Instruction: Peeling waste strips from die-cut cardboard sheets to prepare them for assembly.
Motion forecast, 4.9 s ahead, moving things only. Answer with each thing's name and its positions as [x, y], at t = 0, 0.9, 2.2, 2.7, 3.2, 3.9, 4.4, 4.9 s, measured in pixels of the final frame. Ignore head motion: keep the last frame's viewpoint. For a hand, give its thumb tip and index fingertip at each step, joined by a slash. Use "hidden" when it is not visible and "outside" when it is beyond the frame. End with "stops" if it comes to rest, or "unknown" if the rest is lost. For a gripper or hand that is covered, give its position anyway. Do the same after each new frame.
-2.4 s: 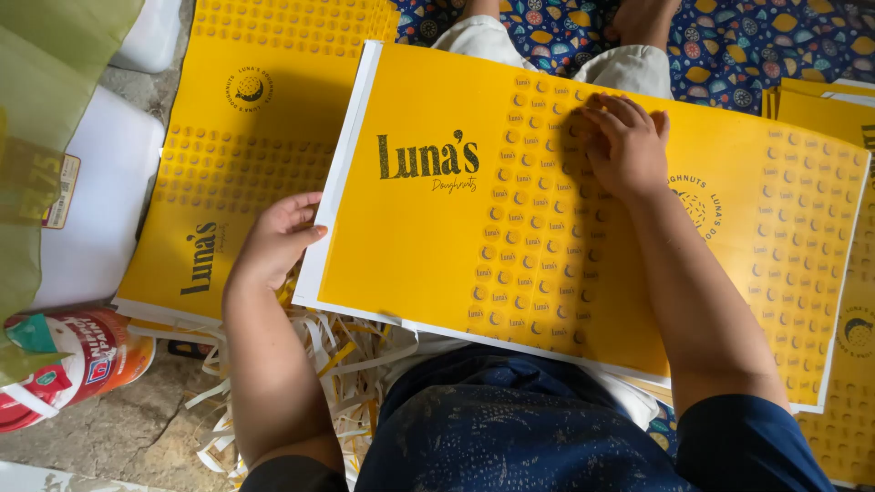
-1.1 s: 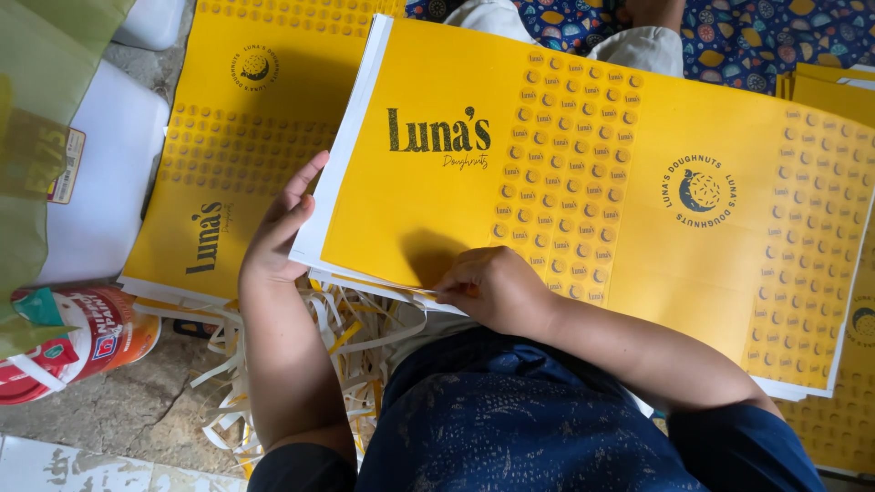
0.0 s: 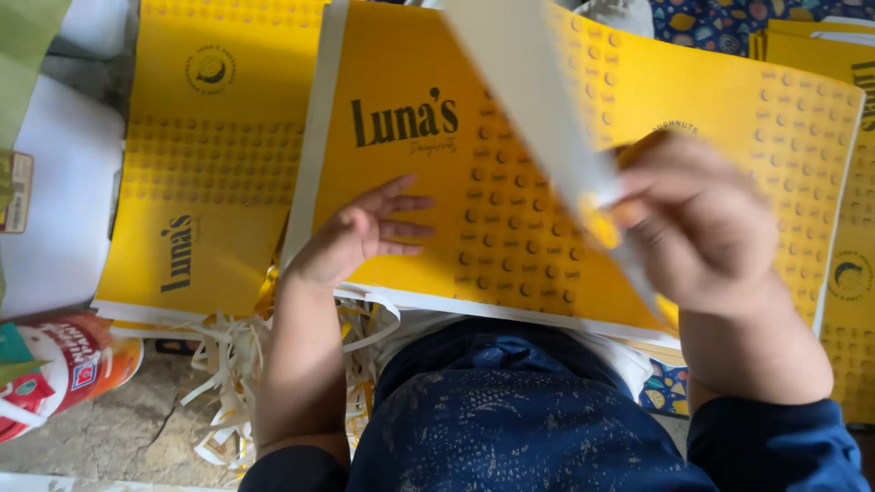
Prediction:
yellow Luna's die-cut cardboard sheet: [547, 123] [552, 158] [607, 199] [621, 172] [625, 169] [618, 161] [610, 152] [619, 154]
long white cardboard waste strip: hidden [275, 210] [358, 219] [394, 184] [390, 192] [391, 237] [362, 240] [378, 249]
left hand: [356, 217]/[412, 181] [316, 164]/[312, 103] [365, 144]/[364, 148] [406, 133]/[400, 128] [364, 117]/[376, 119] [389, 234]/[382, 177] [374, 265]/[356, 215] [388, 322]/[391, 280]
right hand: [622, 203]/[611, 184] [642, 372]/[577, 328] [633, 192]/[664, 148] [406, 104]/[422, 61] [407, 100]/[428, 56] [428, 217]/[428, 150] [397, 199]/[393, 135] [471, 205]/[464, 142]

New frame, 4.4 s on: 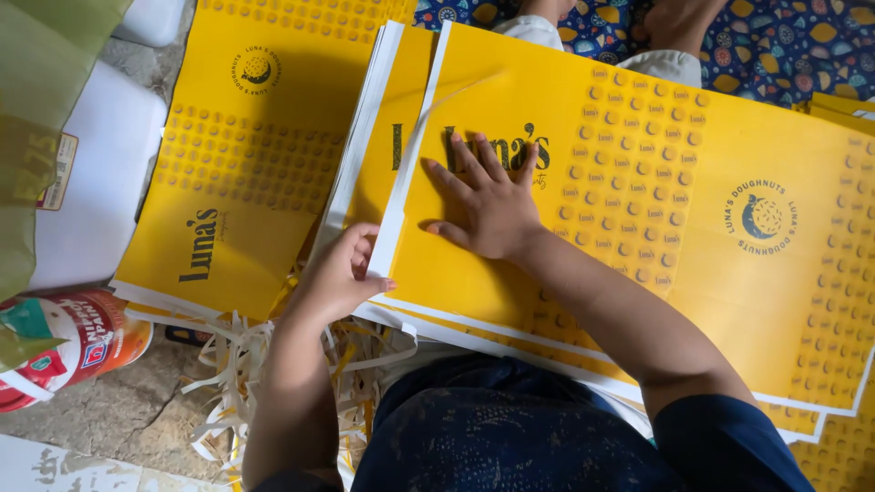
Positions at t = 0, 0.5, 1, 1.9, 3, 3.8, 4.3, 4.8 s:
yellow Luna's die-cut cardboard sheet: [643, 212] [652, 215] [655, 219] [618, 207] [621, 214] [568, 201] [521, 186] [541, 191]
long white cardboard waste strip: [383, 260] [402, 279] [408, 292] [411, 378] [616, 219] [613, 189] [673, 243] [718, 227]
left hand: [392, 286]/[380, 234] [402, 353]/[411, 311] [422, 361]/[436, 325] [364, 336]/[369, 333] [589, 328]/[558, 223] [513, 316]/[531, 262] [497, 310]/[506, 254] [581, 322]/[591, 243]
right hand: [424, 227]/[428, 162] [495, 241]/[497, 178] [510, 237]/[508, 175] [515, 246]/[507, 183] [572, 360]/[608, 290] [588, 344]/[601, 315] [696, 361]/[690, 348] [711, 418]/[701, 370]

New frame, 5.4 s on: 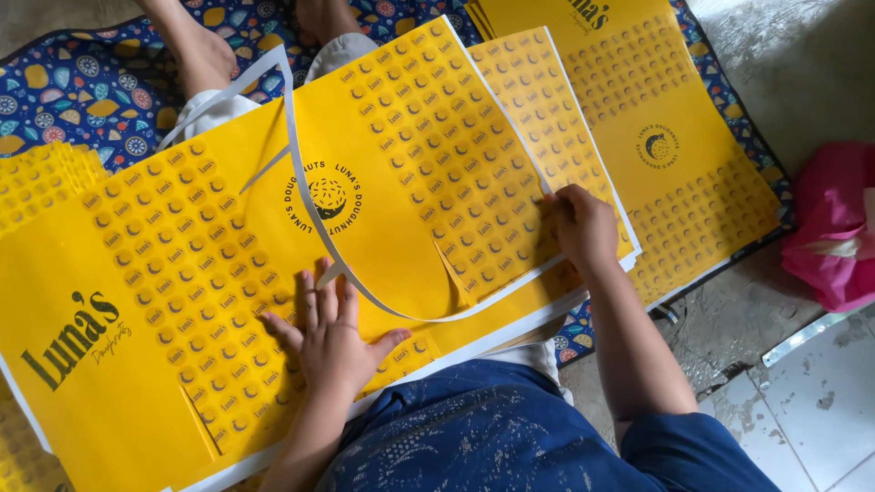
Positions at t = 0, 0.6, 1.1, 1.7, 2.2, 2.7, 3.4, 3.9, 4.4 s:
yellow Luna's die-cut cardboard sheet: [287, 260] [279, 256] [279, 250] [276, 246] [277, 249] [267, 258] [264, 282] stops
long white cardboard waste strip: [335, 260] [357, 262] [364, 264] [360, 268] [367, 266] [370, 260] [317, 387] [373, 401] [459, 312]
left hand: [404, 334]/[351, 276] [406, 336]/[352, 279] [407, 333]/[353, 280] [407, 332]/[353, 278] [405, 332]/[344, 273] [405, 333]/[350, 277] [259, 323]/[159, 369] [221, 276]/[251, 273] [461, 423]/[495, 330]
right hand: [556, 204]/[556, 199] [527, 160]/[536, 178] [536, 137]/[548, 156] [497, 82]/[506, 97] [447, 33]/[470, 3] [438, 8]/outside [349, 440]/[356, 448] [413, 430]/[417, 400] [589, 163]/[621, 145]

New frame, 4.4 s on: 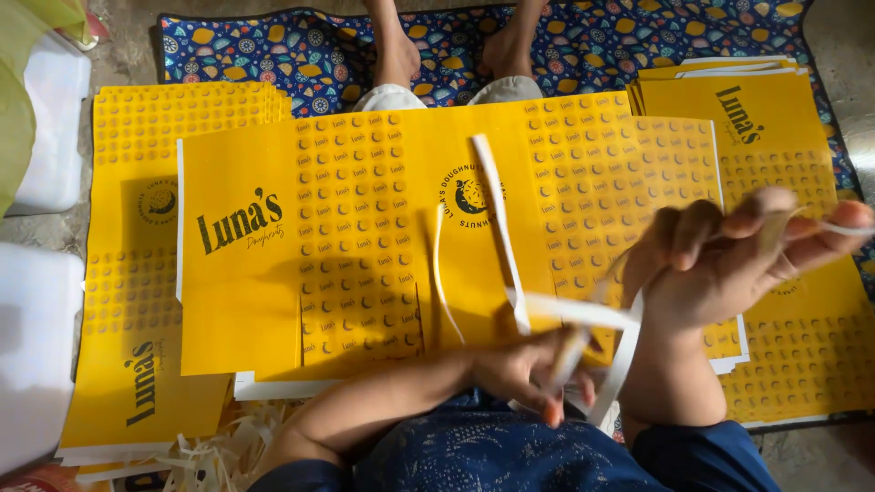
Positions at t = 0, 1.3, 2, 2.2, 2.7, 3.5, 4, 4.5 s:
long white cardboard waste strip: [588, 317] [416, 253] [475, 273] [477, 280] [477, 274] [431, 263] [452, 256] [468, 275]
left hand: [551, 418]/[600, 354] [336, 201]/[347, 187] [456, 207]/[485, 233] [462, 229]/[461, 254] [494, 258]/[475, 243] [405, 201]/[416, 211] [450, 231]/[450, 242] [493, 305]/[501, 303]
right hand: [775, 224]/[829, 211] [658, 205]/[666, 167] [448, 376]/[473, 343] [468, 395]/[477, 356] [467, 392]/[464, 356] [470, 301]/[481, 277] [483, 266]/[477, 268] [457, 286]/[441, 229]

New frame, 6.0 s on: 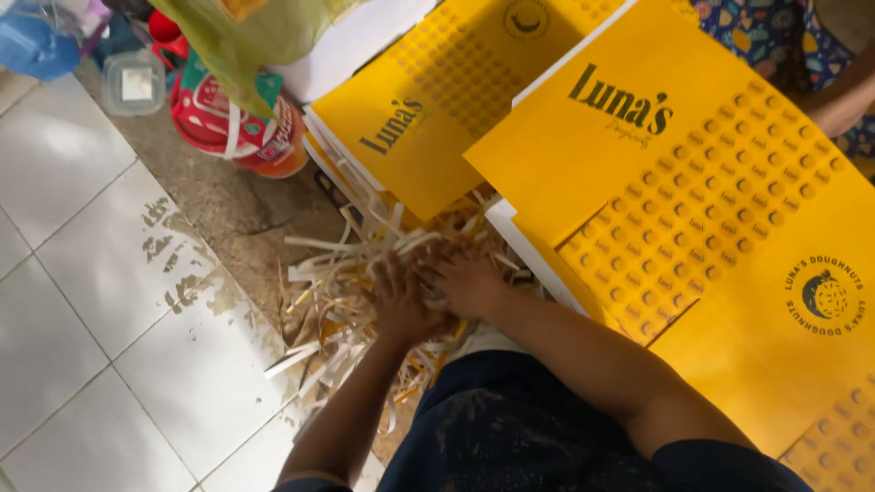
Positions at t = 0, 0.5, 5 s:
yellow Luna's die-cut cardboard sheet: [752, 246] [752, 246] [640, 52]
left hand: [453, 315]/[416, 260] [428, 321]/[405, 250] [392, 128]/[372, 110]
right hand: [435, 298]/[419, 270] [424, 318]/[405, 270] unknown

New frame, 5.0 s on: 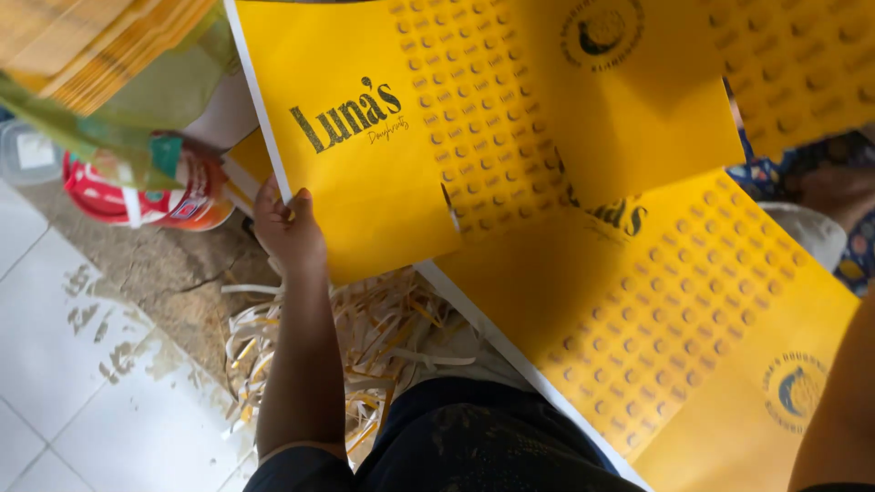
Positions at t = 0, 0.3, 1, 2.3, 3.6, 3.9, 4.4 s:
yellow Luna's die-cut cardboard sheet: [547, 96] [430, 75] [408, 85] [437, 92] stops
left hand: [302, 193]/[278, 177] [275, 229]/[260, 226] [309, 245]/[285, 223] [641, 227]/[657, 186] [609, 159]/[611, 106] [562, 132]/[561, 100] [561, 135]/[574, 103]

